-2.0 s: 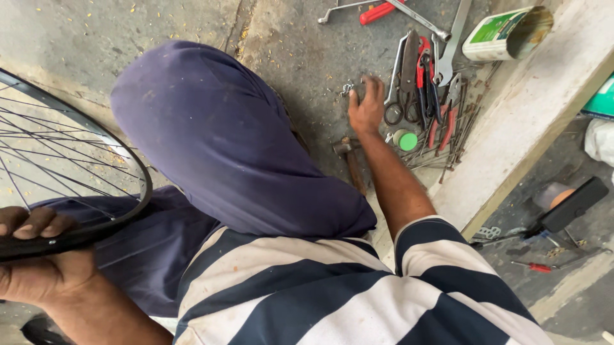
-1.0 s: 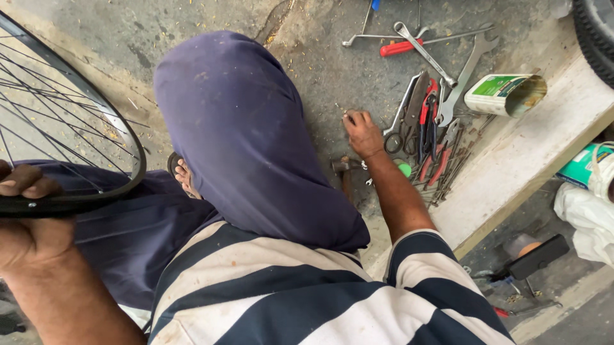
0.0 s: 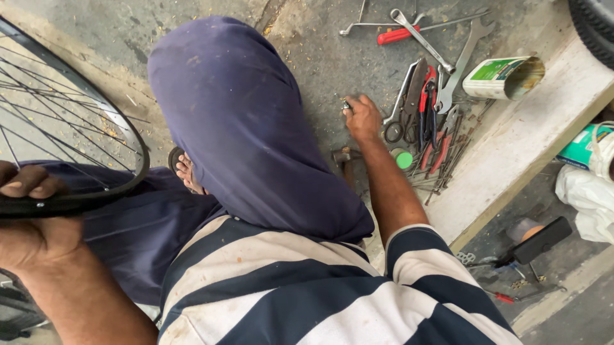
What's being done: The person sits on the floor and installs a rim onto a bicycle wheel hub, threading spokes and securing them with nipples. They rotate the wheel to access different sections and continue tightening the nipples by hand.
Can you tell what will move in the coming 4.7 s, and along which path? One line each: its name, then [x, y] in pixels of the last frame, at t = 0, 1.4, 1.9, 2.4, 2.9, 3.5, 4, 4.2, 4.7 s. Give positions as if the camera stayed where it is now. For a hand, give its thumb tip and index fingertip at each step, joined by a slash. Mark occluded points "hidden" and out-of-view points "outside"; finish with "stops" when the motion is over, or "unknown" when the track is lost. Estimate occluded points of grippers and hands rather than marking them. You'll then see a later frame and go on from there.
black spoked bicycle wheel: [59, 120] [57, 124] outside outside outside outside outside outside outside
small silver spoke nipples: [346, 105] hidden hidden hidden [82, 118] hidden hidden hidden hidden
left hand: [5, 185]/[12, 164] [4, 182]/[8, 156] [1, 161]/[4, 132] outside outside/[2, 65] outside outside outside outside
right hand: [345, 112]/[348, 99] [350, 112]/[351, 108] [337, 88]/[343, 88] outside [97, 124]/[82, 108] outside outside outside outside

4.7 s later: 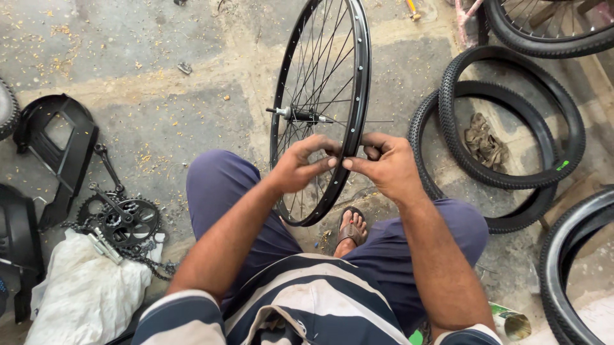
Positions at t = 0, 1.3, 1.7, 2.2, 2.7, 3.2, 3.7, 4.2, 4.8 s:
black spoked bicycle wheel: [317, 111] [316, 116] [317, 118] [317, 118] [318, 114] [310, 100] [315, 106] stops
small silver spoke nipples: hidden hidden hidden hidden hidden hidden [368, 202] [366, 175] hidden
left hand: [336, 162]/[340, 151] [346, 161]/[350, 160] [350, 157]/[351, 160] [349, 155]/[350, 159] [320, 147]/[311, 141] [340, 162]/[343, 161] [340, 146]/[340, 139] stops
right hand: [346, 164]/[348, 145] [354, 172]/[365, 152] [355, 173]/[358, 145] [354, 171]/[358, 143] [360, 157]/[374, 142] [361, 136]/[366, 117] [371, 190]/[371, 184] [369, 176]/[371, 170] [353, 160]/[358, 153]

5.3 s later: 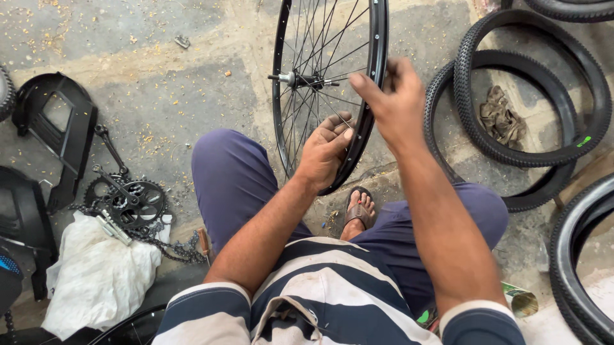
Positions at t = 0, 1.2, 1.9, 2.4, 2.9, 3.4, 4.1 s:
left hand: [348, 131]/[348, 116] [352, 128]/[351, 113] [357, 121]/[356, 117] [312, 102]/[308, 81] [311, 106]/[311, 101] [325, 105]/[313, 96] [308, 108]/[310, 101]
right hand: [356, 81]/[375, 75] [349, 65]/[369, 60] [349, 71]/[371, 62] [341, 80]/[362, 71] [345, 76]/[367, 66] [341, 74]/[364, 63] [352, 55]/[370, 42]

